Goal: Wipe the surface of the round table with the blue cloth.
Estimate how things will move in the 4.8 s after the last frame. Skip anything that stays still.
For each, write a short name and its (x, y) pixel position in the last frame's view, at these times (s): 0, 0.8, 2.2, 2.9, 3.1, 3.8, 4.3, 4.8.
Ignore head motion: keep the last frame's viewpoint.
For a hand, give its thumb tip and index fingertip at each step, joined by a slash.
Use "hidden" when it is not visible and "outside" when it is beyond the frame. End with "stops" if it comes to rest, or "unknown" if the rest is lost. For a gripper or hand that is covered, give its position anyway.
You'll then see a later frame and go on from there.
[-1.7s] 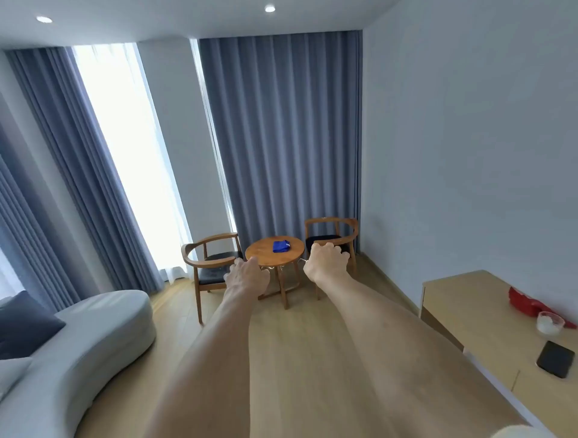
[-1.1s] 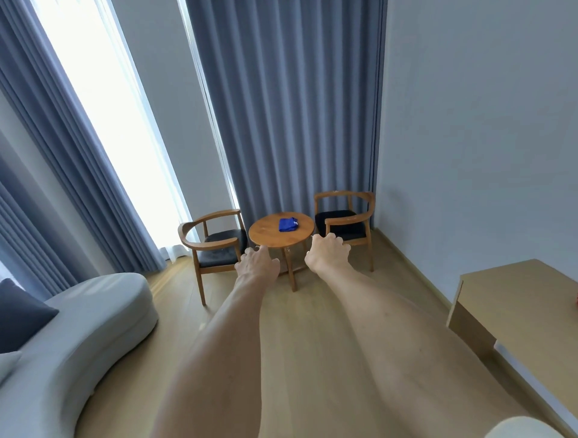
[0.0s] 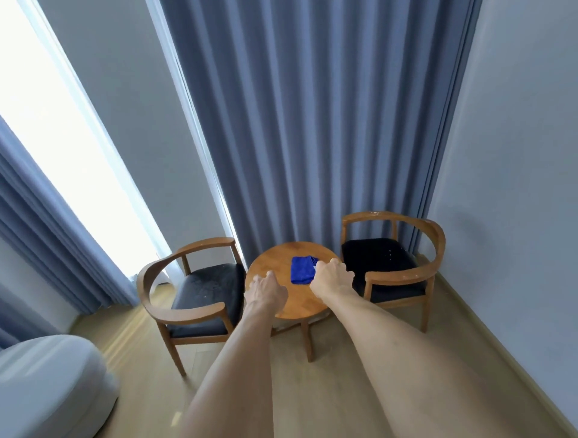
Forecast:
blue cloth: (303, 270) (303, 270) (302, 256) (285, 253) (272, 258) (284, 290) (302, 293) (319, 281)
left hand: (278, 290)/(273, 278) (282, 216)/(279, 214) (270, 259)/(264, 257) (248, 279)/(243, 284) (246, 280)/(243, 282) (258, 292)/(255, 286) (283, 287)/(279, 283) (293, 280)/(288, 275)
right hand: (314, 282)/(319, 271) (303, 210)/(304, 208) (296, 250)/(302, 247) (277, 248)/(281, 245) (263, 255)/(265, 252) (275, 285)/(279, 279) (295, 287)/(298, 281) (312, 274)/(316, 269)

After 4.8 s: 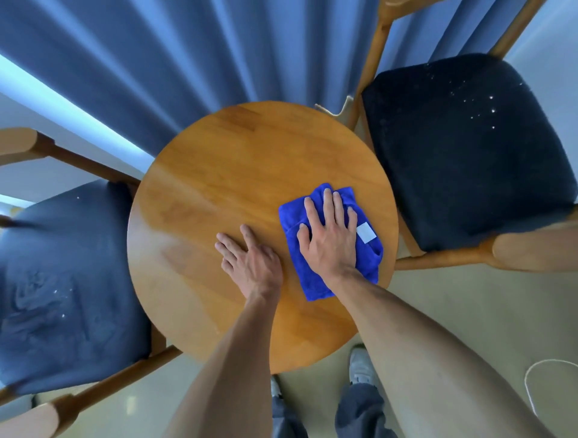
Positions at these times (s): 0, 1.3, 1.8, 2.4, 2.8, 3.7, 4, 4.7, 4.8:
blue cloth: (331, 240) (294, 139) (364, 180) (378, 237) (351, 302) (248, 353) (254, 347) (174, 310) (164, 301)
left hand: (257, 248)/(241, 228) (242, 165)/(227, 151) (294, 192)/(280, 172) (262, 234)/(250, 213) (247, 275)/(240, 249) (215, 382)/(230, 387) (263, 353)/(263, 367) (175, 314)/(145, 334) (168, 303)/(133, 322)
right hand: (309, 224)/(315, 201) (272, 112)/(297, 101) (351, 148)/(380, 149) (384, 205)/(415, 207) (374, 281)/(401, 294) (321, 350)/(345, 338) (342, 333)/(362, 314) (260, 270)/(262, 243) (241, 262)/(238, 234)

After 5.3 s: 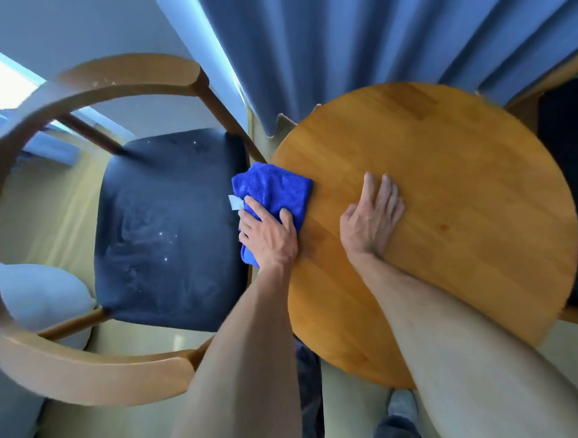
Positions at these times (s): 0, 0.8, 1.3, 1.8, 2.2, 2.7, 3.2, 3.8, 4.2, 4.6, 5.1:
blue cloth: (269, 208) (355, 102) (474, 103) (470, 144) (408, 170) (372, 194) (326, 243) (444, 331) (522, 311) (537, 230) (453, 118)
left hand: (280, 208)/(244, 199) (369, 101)/(350, 78) (492, 115)/(491, 86) (405, 168)/(413, 130) (267, 207)/(249, 195) (259, 246)/(251, 236) (263, 272)/(255, 264) (376, 328)/(358, 297) (403, 311)/(382, 282) (362, 227)/(347, 204) (330, 161)/(323, 142)
right hand: (362, 206)/(372, 179) (440, 167)/(457, 140) (526, 151)/(550, 120) (472, 157)/(481, 129) (389, 171)/(400, 164) (354, 195)/(378, 169) (317, 251)/(327, 224) (439, 339)/(446, 309) (522, 317)/(532, 292) (533, 225)/(557, 211) (441, 103)/(471, 99)

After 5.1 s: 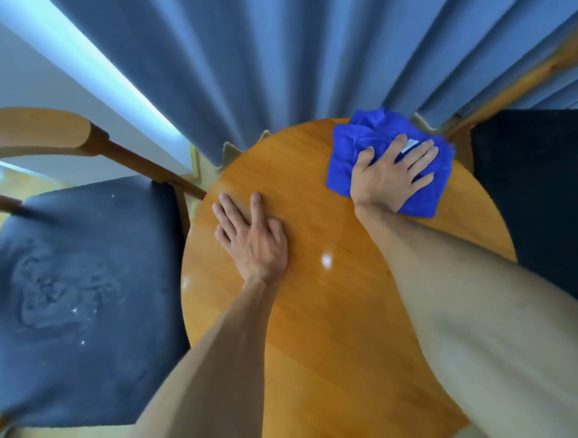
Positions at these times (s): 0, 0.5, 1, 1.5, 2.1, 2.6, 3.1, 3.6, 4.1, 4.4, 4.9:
blue cloth: (388, 164) (299, 194) (312, 352) (252, 338) (212, 256) (300, 351) (423, 395) (463, 321) (461, 212) (447, 171) (375, 126)
left hand: (265, 220)/(255, 198) (198, 277)/(176, 264) (236, 410)/(230, 384) (203, 394)/(214, 389) (161, 327)/(178, 331) (209, 351)/(188, 329) (344, 400)/(326, 365) (369, 324)/(350, 290) (357, 212)/(342, 186) (357, 210)/(343, 189) (331, 143)/(313, 123)
right hand: (374, 151)/(403, 144) (283, 202)/(299, 176) (296, 373)/(308, 330) (224, 358)/(241, 319) (183, 267)/(204, 242) (277, 364)/(292, 332) (407, 394)/(428, 376) (456, 313)/(474, 298) (456, 200)/(474, 191) (450, 149)/(462, 152) (378, 72)/(387, 67)

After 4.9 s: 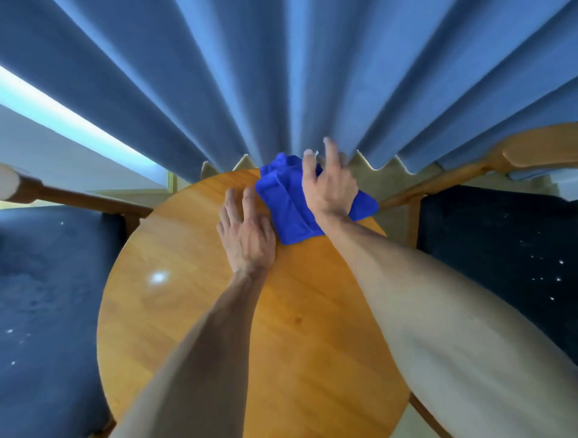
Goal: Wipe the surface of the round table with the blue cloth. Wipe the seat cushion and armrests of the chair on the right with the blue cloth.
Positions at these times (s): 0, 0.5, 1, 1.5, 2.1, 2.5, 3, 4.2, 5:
blue cloth: (309, 200) (311, 195) (226, 190) (114, 291) (122, 402) outside outside (313, 395) (534, 259)
left hand: (258, 216)/(248, 191) (341, 189)/(340, 178) (245, 169)/(239, 161) (100, 266)/(112, 276) (107, 398)/(83, 396) outside outside (307, 342)/(297, 343) (529, 225)/(511, 224)
right hand: (312, 154)/(327, 145) (381, 223)/(379, 226) (296, 204)/(303, 181) (204, 231)/(208, 205) (224, 336)/(228, 307) (269, 428)/(274, 393) outside/(301, 436) (342, 361)/(353, 370) (562, 238)/(571, 230)

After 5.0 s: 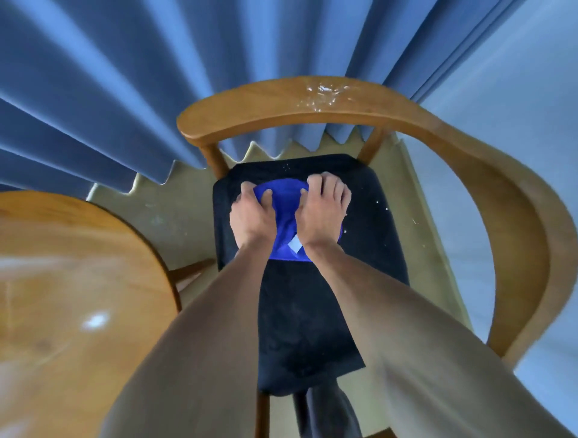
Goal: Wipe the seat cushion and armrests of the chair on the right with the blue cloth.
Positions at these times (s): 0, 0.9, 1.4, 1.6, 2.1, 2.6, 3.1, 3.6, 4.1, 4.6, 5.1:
blue cloth: (285, 220) (287, 202) (289, 187) (298, 180) (325, 181) (330, 216) (334, 253) (340, 225) (361, 190) (373, 189) (376, 215)
left hand: (264, 190)/(256, 192) (225, 216)/(208, 207) (224, 218)/(208, 209) (224, 218)/(207, 209) (227, 219)/(207, 209) (251, 233)/(237, 201) (275, 261)/(265, 231) (288, 252)/(258, 224) (286, 252)/(234, 220) (288, 250)/(236, 219) (286, 252)/(241, 213)
right hand: (307, 194)/(313, 184) (257, 198)/(270, 174) (266, 175)/(263, 167) (280, 167)/(279, 157) (302, 170)/(320, 161) (309, 214)/(325, 209) (311, 251)/(329, 251) (330, 232)/(345, 210) (352, 187)/(362, 162) (354, 182)/(371, 164) (359, 207)/(377, 203)

